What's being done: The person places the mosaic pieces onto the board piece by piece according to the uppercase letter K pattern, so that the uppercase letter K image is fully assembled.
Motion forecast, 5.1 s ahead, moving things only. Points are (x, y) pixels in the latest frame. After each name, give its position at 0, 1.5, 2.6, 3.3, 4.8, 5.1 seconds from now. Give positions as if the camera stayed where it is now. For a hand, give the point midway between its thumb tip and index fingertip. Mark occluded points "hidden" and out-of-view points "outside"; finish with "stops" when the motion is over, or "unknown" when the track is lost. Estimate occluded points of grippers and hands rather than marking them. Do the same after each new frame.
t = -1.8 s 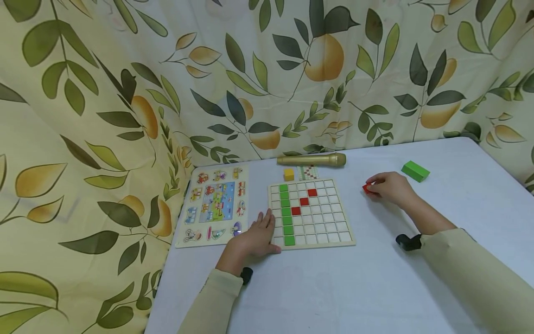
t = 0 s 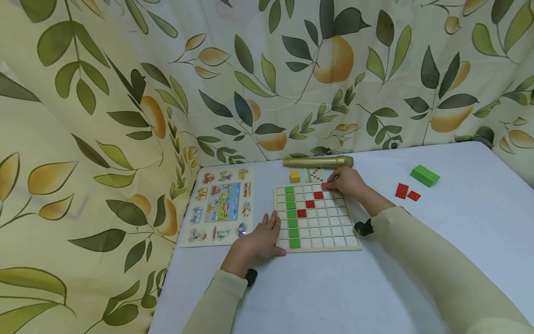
red square mosaic tile: (414, 196) (414, 196) (414, 196) (415, 196) (358, 207) (353, 203)
right hand: (337, 185) (382, 183) (423, 194) (424, 196) (369, 206) (364, 203)

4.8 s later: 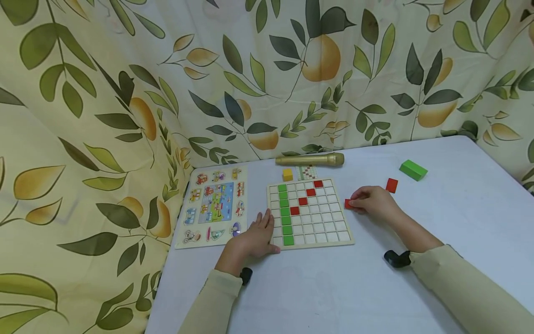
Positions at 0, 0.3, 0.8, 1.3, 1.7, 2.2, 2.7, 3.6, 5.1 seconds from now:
red square mosaic tile: (349, 203) (344, 199) (319, 210) (307, 218) stops
right hand: (360, 202) (354, 199) (329, 208) (317, 215) (316, 216) (316, 215) (337, 203) (375, 193) (407, 195)

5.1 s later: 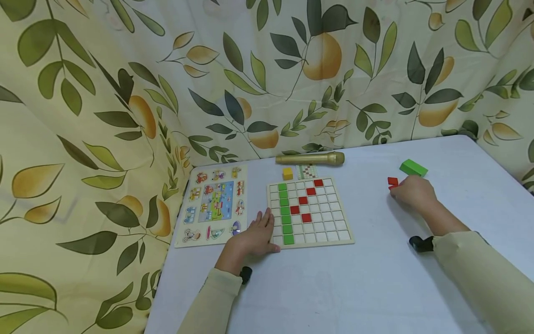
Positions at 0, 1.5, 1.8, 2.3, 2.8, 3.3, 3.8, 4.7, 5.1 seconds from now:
red square mosaic tile: (391, 187) (359, 203) (345, 211) (328, 222) (318, 226) stops
right hand: (407, 194) (368, 201) (356, 209) (337, 219) (328, 223) (328, 223) (349, 205) (394, 183) (403, 179)

